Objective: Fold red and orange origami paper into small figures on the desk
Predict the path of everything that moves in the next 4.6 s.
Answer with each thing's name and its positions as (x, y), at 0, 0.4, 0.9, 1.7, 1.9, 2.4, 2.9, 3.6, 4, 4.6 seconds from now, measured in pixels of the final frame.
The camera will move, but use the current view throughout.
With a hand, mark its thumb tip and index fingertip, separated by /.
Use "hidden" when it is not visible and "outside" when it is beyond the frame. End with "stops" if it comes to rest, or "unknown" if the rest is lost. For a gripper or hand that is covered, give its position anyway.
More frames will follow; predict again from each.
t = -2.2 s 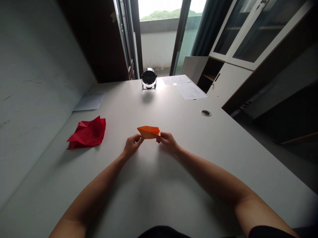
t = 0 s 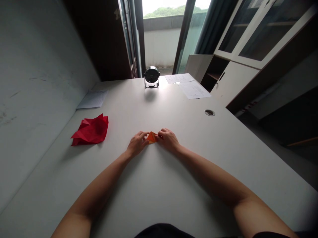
left hand: (148, 141)/(150, 133) (150, 141)/(153, 139) (150, 142)/(155, 137) (151, 143)/(154, 137) (152, 145)/(154, 138) (149, 143)/(153, 137) (151, 142)/(152, 139) (151, 141)/(154, 138) (151, 140)/(154, 138) (149, 139)/(149, 140)
right hand: (156, 136)/(159, 139) (157, 135)/(159, 136) (160, 134)/(159, 134) (160, 133)/(162, 131) (162, 131)/(164, 131) (160, 134)/(158, 133) (157, 137)/(155, 137) (154, 138)/(153, 138) (154, 137)/(153, 139) (154, 136)/(157, 136)

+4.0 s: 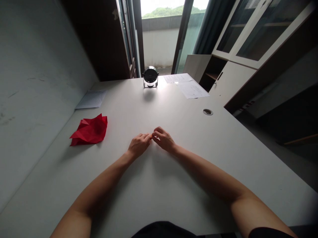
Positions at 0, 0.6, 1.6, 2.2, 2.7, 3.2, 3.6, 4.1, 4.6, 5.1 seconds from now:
orange origami paper: (152, 138) (150, 135) (149, 132) (151, 133) (150, 138) (151, 139) (150, 141) (151, 139) (150, 142) (144, 140)
left hand: (150, 140)/(152, 137) (147, 138)/(148, 139) (147, 137)/(148, 137) (147, 136)/(148, 136) (144, 133)/(147, 133) (145, 134)/(147, 135) (148, 135)/(150, 134) (147, 134)/(149, 136) (147, 136)/(149, 138) (143, 132)/(143, 134)
right hand: (152, 137)/(152, 138) (153, 135)/(155, 136) (149, 135)/(148, 136) (150, 137)/(147, 133) (149, 138)/(148, 136) (148, 137)/(149, 137) stops

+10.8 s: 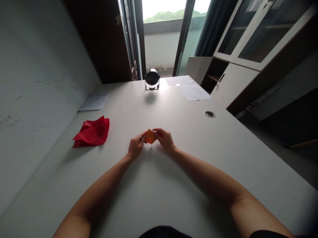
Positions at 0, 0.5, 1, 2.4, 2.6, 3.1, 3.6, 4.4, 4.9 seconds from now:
left hand: (146, 136)/(148, 131) (143, 134)/(145, 134) (146, 137)/(148, 136) (144, 135)/(145, 137) (144, 135)/(145, 137) (149, 141)/(150, 143) (147, 138)/(147, 138) (146, 136)/(146, 138) (146, 137)/(144, 135)

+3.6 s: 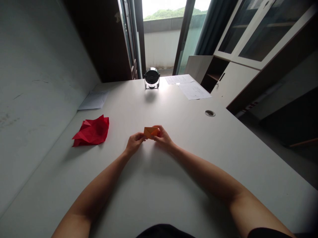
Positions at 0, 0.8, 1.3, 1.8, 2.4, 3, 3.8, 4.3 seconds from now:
orange origami paper: (151, 132) (147, 131) (147, 130) (147, 133) (147, 138) (144, 138) (148, 137) (152, 138)
left hand: (146, 137)/(147, 137) (146, 135)/(146, 137) (145, 136)/(144, 134) (144, 135)/(144, 130) (146, 136)/(148, 136) (144, 134)/(145, 136) (143, 133)/(145, 137) (148, 137)/(149, 137)
right hand: (152, 136)/(153, 128) (153, 134)/(152, 134) (153, 134)/(153, 133) (152, 134)/(152, 131) (151, 137)/(148, 137) (149, 138)/(150, 140) (152, 136)/(151, 136) (150, 136)/(150, 136)

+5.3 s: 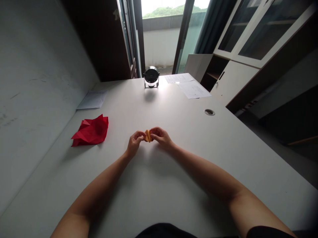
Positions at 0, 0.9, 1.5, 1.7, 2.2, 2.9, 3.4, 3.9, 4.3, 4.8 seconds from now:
right hand: (152, 135)/(150, 131) (150, 136)/(149, 137) (149, 138)/(149, 139) (149, 138)/(149, 139) (152, 133)/(152, 136) (153, 133)/(153, 134) (151, 140)/(149, 139) (151, 139)/(151, 139) (153, 137)/(154, 138) (154, 135)/(156, 136)

